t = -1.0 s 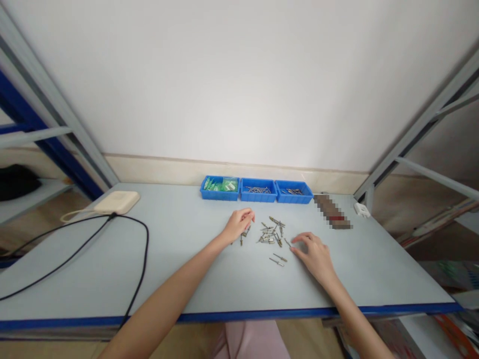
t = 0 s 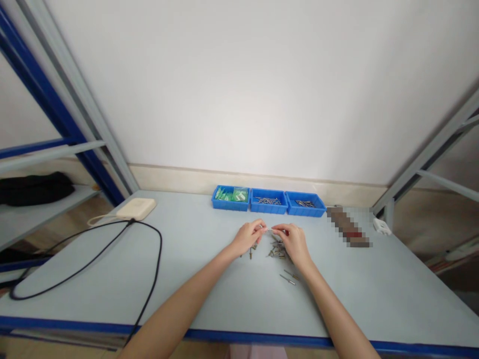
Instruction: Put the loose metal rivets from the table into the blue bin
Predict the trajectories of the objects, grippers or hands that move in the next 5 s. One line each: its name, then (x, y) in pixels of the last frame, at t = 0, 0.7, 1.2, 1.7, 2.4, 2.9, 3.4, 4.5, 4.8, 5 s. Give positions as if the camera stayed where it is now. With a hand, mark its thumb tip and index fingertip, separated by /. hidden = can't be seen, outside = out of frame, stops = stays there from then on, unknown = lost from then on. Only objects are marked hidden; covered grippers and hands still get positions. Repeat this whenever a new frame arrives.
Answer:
metal rivet: hidden hidden hidden hidden hidden (289, 236) (290, 237) (270, 227) stops
left hand: (267, 229)/(265, 234) (269, 228)/(267, 232) (269, 227)/(266, 234) (268, 227)/(266, 233) (269, 229)/(262, 240) (261, 219)/(260, 233) (264, 223)/(261, 237) (267, 227)/(264, 235) stops
right hand: (274, 230)/(271, 232) (276, 229)/(274, 233) (276, 227)/(274, 232) (276, 228)/(276, 233) (277, 228)/(278, 239) (313, 195)/(313, 202) (297, 241)/(290, 240) (275, 228)/(275, 236) stops

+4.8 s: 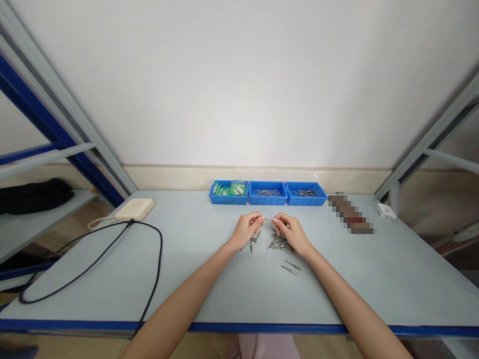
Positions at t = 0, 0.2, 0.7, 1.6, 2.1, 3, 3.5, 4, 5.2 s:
metal rivet: hidden hidden hidden hidden hidden (290, 224) (267, 220) stops
right hand: (273, 219)/(276, 229) (273, 220)/(276, 230) (273, 220)/(274, 231) (274, 221)/(277, 232) (278, 214)/(280, 225) (298, 228)/(298, 229) (270, 220)/(270, 222) (272, 223)/(275, 233) (273, 219)/(274, 231)

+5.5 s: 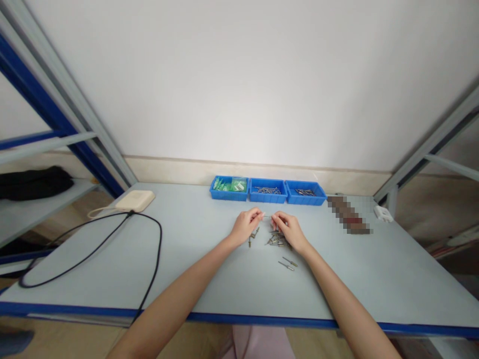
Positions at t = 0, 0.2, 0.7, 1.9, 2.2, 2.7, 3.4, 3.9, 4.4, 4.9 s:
metal rivet: (268, 216) (267, 217) (267, 217) (295, 187) hidden hidden hidden hidden hidden hidden
metal rivet: hidden hidden hidden hidden hidden (289, 231) (268, 216) stops
left hand: (264, 214)/(261, 221) (264, 214)/(260, 222) (264, 214)/(259, 223) (256, 206)/(253, 220) (259, 212)/(259, 219) (262, 214)/(258, 224) (263, 217)/(264, 224) (265, 218)/(262, 225) (267, 217)/(263, 225) (266, 214)/(262, 224)
right hand: (272, 216)/(273, 226) (272, 216)/(273, 227) (273, 216)/(275, 229) (293, 184)/(296, 198) (301, 211)/(302, 216) (290, 236)/(289, 235) (273, 218)/(271, 219) (271, 220)/(269, 222) (273, 216)/(273, 221) (273, 214)/(276, 227)

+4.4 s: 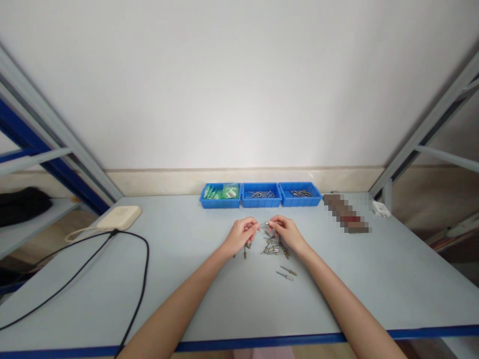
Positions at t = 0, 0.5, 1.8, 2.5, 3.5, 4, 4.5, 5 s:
metal rivet: hidden hidden hidden hidden hidden hidden (278, 223) (259, 225)
left hand: (261, 225)/(258, 233) (259, 222)/(257, 233) (260, 222)/(254, 234) (258, 223)/(257, 228) (250, 215)/(249, 223) (252, 218)/(253, 219) (254, 222)/(256, 218) (258, 223)/(253, 233)
right hand: (268, 223)/(269, 228) (267, 221)/(271, 235) (268, 222)/(272, 236) (267, 225)/(267, 232) (298, 186)/(299, 193) (283, 235)/(288, 235) (284, 226)/(281, 227) (263, 225)/(265, 230)

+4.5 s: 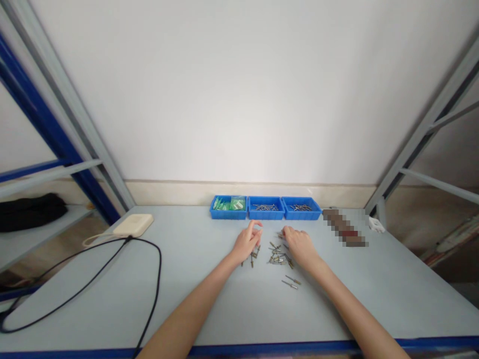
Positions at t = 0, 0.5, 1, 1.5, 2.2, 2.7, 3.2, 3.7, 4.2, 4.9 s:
metal rivet: (282, 234) (266, 234) (267, 231) (268, 231) (267, 231) (266, 230) (267, 231) (268, 232) (292, 203) hidden
left hand: (262, 231)/(263, 229) (265, 232)/(261, 242) (264, 230)/(259, 243) (265, 230)/(262, 240) (262, 228)/(259, 239) (263, 229)/(260, 237) (264, 229)/(262, 239) (265, 229)/(260, 241) (256, 222)/(256, 238) (261, 226)/(261, 240)
right hand: (289, 236)/(285, 237) (270, 235)/(271, 240) (271, 230)/(270, 236) (272, 229)/(274, 237) (271, 231)/(272, 238) (271, 231)/(271, 238) (271, 230)/(273, 238) (271, 232)/(273, 241) (293, 201)/(295, 212) (281, 233)/(278, 235)

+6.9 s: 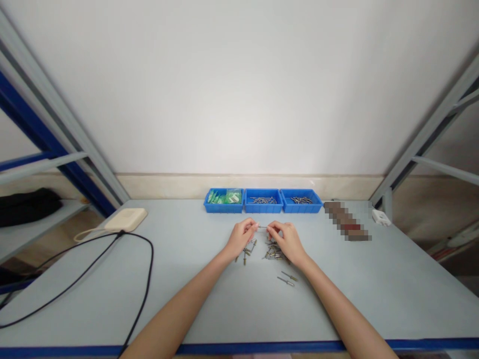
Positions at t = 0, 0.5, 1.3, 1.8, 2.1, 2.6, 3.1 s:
left hand: (260, 224)/(254, 233) (259, 224)/(254, 234) (260, 226)/(257, 234) (259, 224)/(255, 234) (260, 225)/(254, 237) (254, 219)/(254, 235) (251, 217)/(253, 232)
right hand: (267, 228)/(268, 236) (267, 229)/(269, 240) (268, 229)/(268, 238) (267, 231)/(269, 240) (267, 230)/(271, 242) (275, 218)/(276, 230) (291, 225)/(295, 225)

